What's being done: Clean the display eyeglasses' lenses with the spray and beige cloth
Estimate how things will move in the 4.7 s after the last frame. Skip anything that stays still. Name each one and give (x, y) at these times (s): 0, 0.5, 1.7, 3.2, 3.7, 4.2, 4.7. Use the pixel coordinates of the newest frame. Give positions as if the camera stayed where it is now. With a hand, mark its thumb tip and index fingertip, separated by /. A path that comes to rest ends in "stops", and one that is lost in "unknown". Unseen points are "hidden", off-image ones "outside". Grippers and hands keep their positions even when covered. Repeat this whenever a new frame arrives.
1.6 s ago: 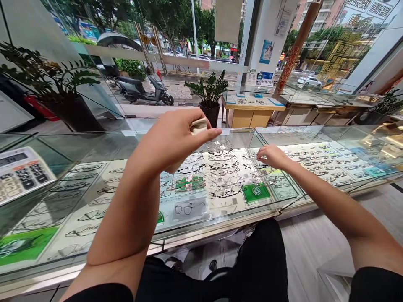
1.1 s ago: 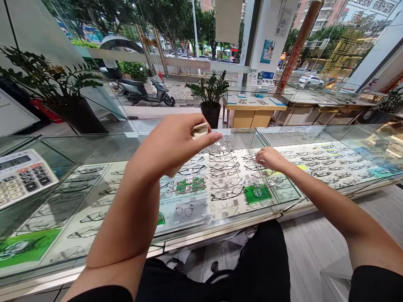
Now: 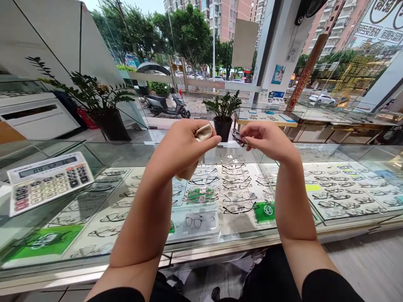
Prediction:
beige cleaning cloth: (200, 138) (194, 157) (202, 143) (206, 153) (208, 156) (200, 145) (193, 155)
dark round-framed eyeglasses: (239, 138) (227, 129) (222, 125) (240, 111) (244, 110) (230, 117) (220, 133)
left hand: (222, 141)/(212, 147) (228, 128)/(221, 137) (223, 123)/(214, 124) (214, 127)/(204, 121) (220, 131)/(210, 129) (213, 114)/(211, 120) (213, 109)/(209, 129)
right hand: (244, 141)/(240, 140) (236, 130)/(225, 129) (225, 129)/(225, 129) (240, 112)/(244, 115) (246, 110)/(248, 114) (232, 118)/(234, 122) (222, 132)/(226, 135)

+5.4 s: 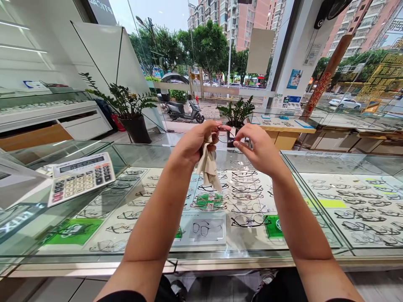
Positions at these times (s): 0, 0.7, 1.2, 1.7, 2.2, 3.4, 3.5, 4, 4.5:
beige cleaning cloth: (208, 163) (198, 158) (167, 182) (178, 177) (189, 173) (201, 194) (201, 194) (200, 195) hidden
dark round-framed eyeglasses: (230, 138) (230, 147) (243, 146) (245, 140) (242, 161) (220, 170) (221, 170) (230, 164) (233, 162)
small white spray bottle: hidden hidden (190, 163) (186, 160) (187, 148) (212, 169) (212, 169) (215, 170) (175, 146)
left hand: (224, 122)/(225, 131) (220, 117)/(216, 127) (179, 146)/(172, 152) (194, 165)/(190, 162) (197, 153)/(194, 148) (215, 156)/(210, 179) (215, 155)/(209, 179) (218, 161)/(208, 181) (181, 146)/(176, 155)
right hand: (233, 142)/(238, 146) (233, 149)/(236, 152) (244, 135)/(244, 140) (243, 134)/(245, 138) (246, 153)/(247, 154) (223, 169)/(225, 172) (224, 167)/(226, 170) (231, 162)/(232, 164) (234, 161)/(234, 162)

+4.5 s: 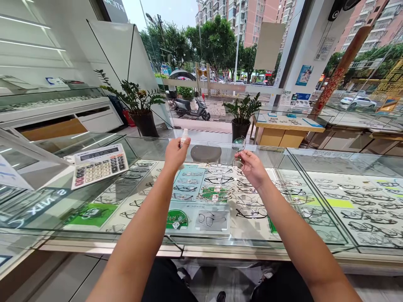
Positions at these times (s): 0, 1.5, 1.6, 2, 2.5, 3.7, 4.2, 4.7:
beige cleaning cloth: hidden hidden hidden (176, 140) hidden (236, 149) (238, 150) (244, 149)
dark round-framed eyeglasses: (240, 154) (240, 154) (240, 154) (239, 154) (242, 152) (252, 111) stops
small white spray bottle: (184, 138) (194, 152) stops
left hand: (189, 139)/(185, 147) (179, 140)/(184, 149) (173, 142)/(179, 143) (172, 135)/(175, 129) unknown
right hand: (241, 153)/(240, 155) (240, 153)/(241, 156) (240, 153)/(241, 156) (240, 153)/(240, 156) (243, 151)/(244, 153) (254, 110)/(253, 117) (251, 111)/(248, 119) (252, 112)/(253, 118)

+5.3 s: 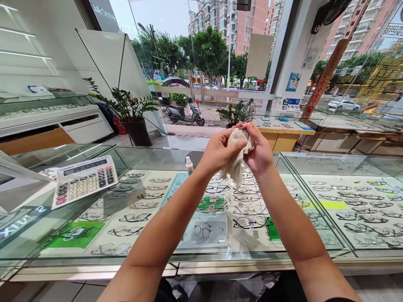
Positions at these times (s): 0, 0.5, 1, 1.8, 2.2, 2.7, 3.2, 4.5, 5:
beige cleaning cloth: (237, 156) (228, 152) (217, 153) (212, 153) (208, 152) (210, 153) (217, 153) stops
dark round-framed eyeglasses: (246, 122) (240, 127) (230, 142) (229, 149) (226, 150) (228, 147) (230, 145) (229, 147) (231, 148)
left hand: (251, 141)/(247, 137) (230, 121)/(230, 138) (220, 114)/(219, 134) (222, 122)/(214, 133) (219, 120)/(213, 129) (226, 126)/(215, 131) (229, 135)/(223, 129) (229, 123)/(227, 137) (239, 133)/(226, 137)
right hand: (246, 124)/(247, 128) (243, 125)/(245, 131) (233, 141)/(237, 144) (228, 144)/(233, 148) (226, 147)/(231, 149) (229, 144)/(234, 146) (230, 140)/(236, 142) (227, 145)/(229, 145) (229, 144)/(234, 148)

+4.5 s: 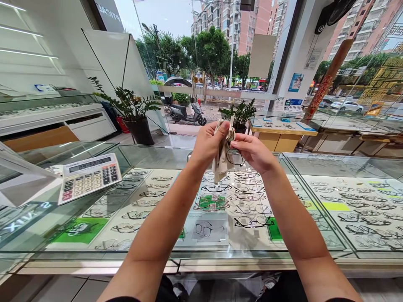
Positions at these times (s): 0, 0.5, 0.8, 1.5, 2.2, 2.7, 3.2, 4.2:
beige cleaning cloth: (222, 153) (222, 153) (225, 153) (226, 152) (202, 128) (210, 143) (204, 141) (186, 134)
dark round-framed eyeglasses: (232, 146) (234, 147) (236, 145) (234, 147) (250, 140) (250, 146) (243, 120) (232, 103)
left hand: (232, 122)/(230, 136) (242, 132)/(229, 137) (237, 128)/(229, 136) (236, 122)/(229, 134) (231, 128)/(218, 111) (241, 149)/(236, 117) unknown
right hand: (230, 144)/(232, 144) (232, 143)/(237, 147) (234, 140)/(238, 145) (231, 142)/(234, 146) (250, 131)/(251, 139) (251, 140)/(255, 149) (279, 119)/(281, 130) (255, 124)/(269, 104)

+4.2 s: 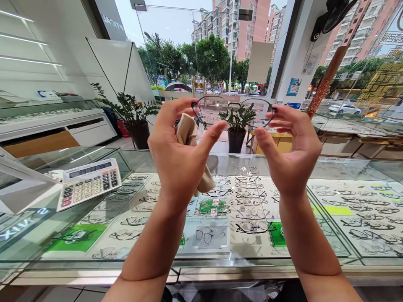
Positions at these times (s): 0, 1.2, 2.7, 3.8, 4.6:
beige cleaning cloth: (190, 141) (201, 137) stops
dark round-framed eyeglasses: (234, 110) (243, 115) (242, 118) (240, 118) (243, 116)
left hand: (231, 130)/(208, 91) (231, 130)/(219, 107) (228, 131)/(219, 113) (231, 134)/(217, 114) (228, 130)/(215, 112)

